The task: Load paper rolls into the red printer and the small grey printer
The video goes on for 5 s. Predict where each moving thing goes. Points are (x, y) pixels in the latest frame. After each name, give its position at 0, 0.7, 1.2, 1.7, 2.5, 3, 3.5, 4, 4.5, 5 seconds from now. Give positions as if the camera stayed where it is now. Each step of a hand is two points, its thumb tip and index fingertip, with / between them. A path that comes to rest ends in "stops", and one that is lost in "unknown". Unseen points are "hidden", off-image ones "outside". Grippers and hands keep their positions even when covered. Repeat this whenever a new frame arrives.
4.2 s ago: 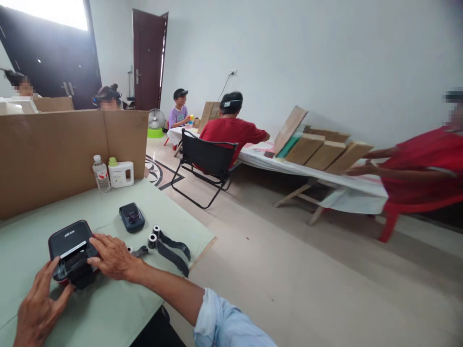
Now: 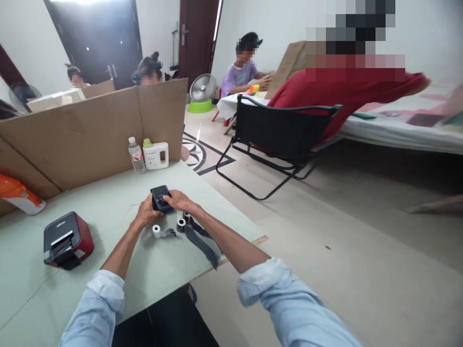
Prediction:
small grey printer: (161, 199) (116, 222) (119, 224) stops
left hand: (161, 213)/(159, 196) (118, 240)/(114, 221) (114, 240)/(103, 221) (116, 238)/(104, 219) (120, 231)/(107, 211) (123, 234)/(112, 207) (124, 240)/(108, 216) (116, 234)/(106, 220) (118, 235)/(112, 222) (123, 239)/(114, 222)
right hand: (163, 196)/(166, 198) (119, 221)/(123, 222) (125, 244)/(123, 228) (155, 259)/(146, 248) (174, 255)/(165, 247) (131, 246)/(133, 223) (129, 240)/(128, 221) (134, 236)/(131, 220) stops

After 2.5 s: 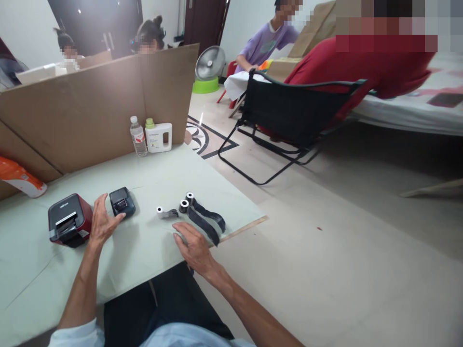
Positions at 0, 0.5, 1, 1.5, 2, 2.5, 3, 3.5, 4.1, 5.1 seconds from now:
left hand: (122, 212)/(109, 192) (126, 215)/(114, 189) (126, 221)/(110, 198) (119, 215)/(108, 202) (121, 216)/(114, 204) (125, 220)/(116, 204) (120, 219)/(115, 204) (112, 205)/(113, 202) (114, 203)/(112, 191) (114, 206)/(113, 192)
right hand: (176, 233)/(168, 226) (134, 226)/(135, 204) (132, 220)/(130, 203) (136, 217)/(133, 202) stops

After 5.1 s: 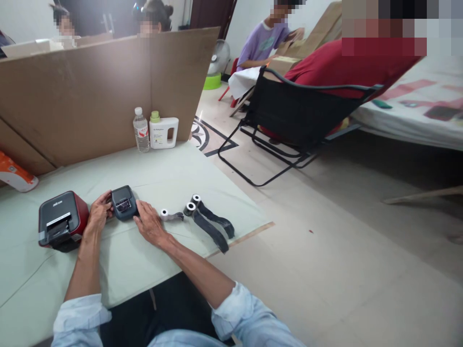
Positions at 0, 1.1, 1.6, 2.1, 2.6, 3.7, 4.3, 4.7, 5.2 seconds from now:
thin dark used paper roll: hidden hidden hidden hidden hidden (124, 203) (123, 202) (123, 197) (121, 192)
left hand: (113, 205)/(111, 189) (115, 205)/(114, 190) (115, 204)/(112, 189) (115, 202)/(112, 187) (116, 207)/(113, 190) (111, 190)/(111, 192) (122, 207)/(121, 200) (119, 201)/(123, 195) (114, 195)/(120, 191)

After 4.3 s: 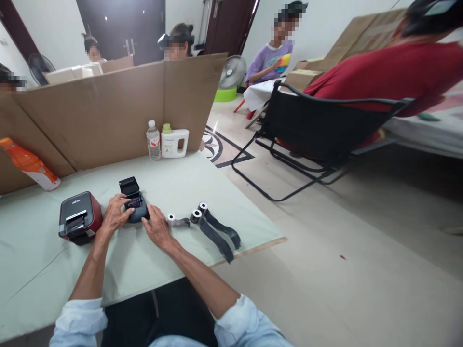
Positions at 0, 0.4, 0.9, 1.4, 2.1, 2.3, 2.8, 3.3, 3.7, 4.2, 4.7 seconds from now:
white paper roll with short dark tail: (171, 220) (171, 220) (171, 220) (171, 226) (171, 238) (181, 241) (184, 246) (189, 239) (192, 231) (178, 225) (152, 223)
thin dark used paper roll: (134, 203) (134, 199) (133, 194) (141, 188) (169, 204) (176, 210) (177, 222) (180, 231) (177, 225) hidden hidden
left hand: (132, 208)/(132, 202) (130, 202)/(134, 197) (126, 196)/(131, 193) (138, 189)/(140, 187) (162, 203)/(168, 203) (163, 212)/(177, 210) (168, 225)/(179, 222) (172, 222)/(184, 226) (169, 226)/(186, 221) (168, 220)/(173, 212) (156, 226)/(158, 217)
right hand: (144, 218)/(144, 203) (143, 217)/(143, 202) (142, 214)/(144, 198) (163, 216)/(160, 204) (180, 237)/(180, 241) (190, 244)/(189, 249) (192, 249)/(190, 252) (198, 242)/(198, 248) (200, 232)/(199, 237) (186, 226)/(181, 227) (165, 224)/(165, 229)

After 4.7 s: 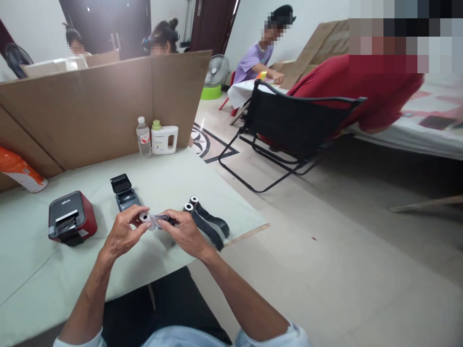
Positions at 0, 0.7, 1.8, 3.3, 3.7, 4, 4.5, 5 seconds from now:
white paper roll with short dark tail: (145, 220) (143, 221) (147, 229) (142, 230) (140, 228) (144, 234) (145, 237) (150, 238)
left hand: (150, 223)/(151, 214) (148, 236)/(143, 210) (144, 242)/(149, 208) (142, 234)/(142, 205) unknown
right hand: (158, 220)/(158, 225) (153, 230)/(145, 231) (153, 231)/(145, 231) (151, 234)/(145, 231) (150, 232)/(145, 229) (145, 237)/(149, 242) (150, 240)/(143, 240) (138, 246)/(150, 252)

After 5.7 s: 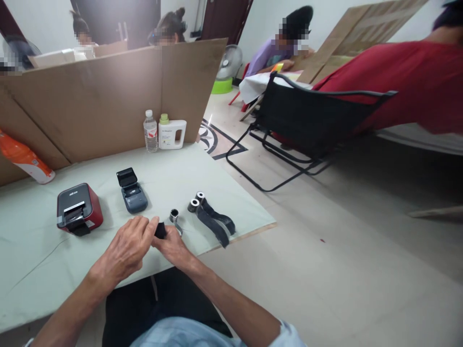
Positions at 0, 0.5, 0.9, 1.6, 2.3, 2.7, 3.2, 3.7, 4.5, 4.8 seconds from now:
white paper roll with short dark tail: (154, 232) (148, 235) (146, 236) (144, 225) (144, 229) (144, 231) (143, 233) (143, 237) (142, 227) (142, 227)
left hand: (140, 240)/(160, 218) (142, 241)/(159, 217) (151, 247)/(146, 210) (146, 235)/(136, 203) (134, 227)/(151, 207) (140, 234)/(133, 219) (143, 242)/(142, 226) (146, 254)/(136, 216) (144, 240)/(139, 207) (140, 241)/(145, 205)
right hand: (142, 237)/(154, 243) (142, 237)/(153, 243) (148, 234)/(144, 236) (148, 224)/(144, 227) (134, 225)/(147, 231) (141, 239)/(139, 233) (141, 241)/(142, 238) (149, 237)/(141, 245) (145, 226)/(142, 232) (145, 225)/(141, 230)

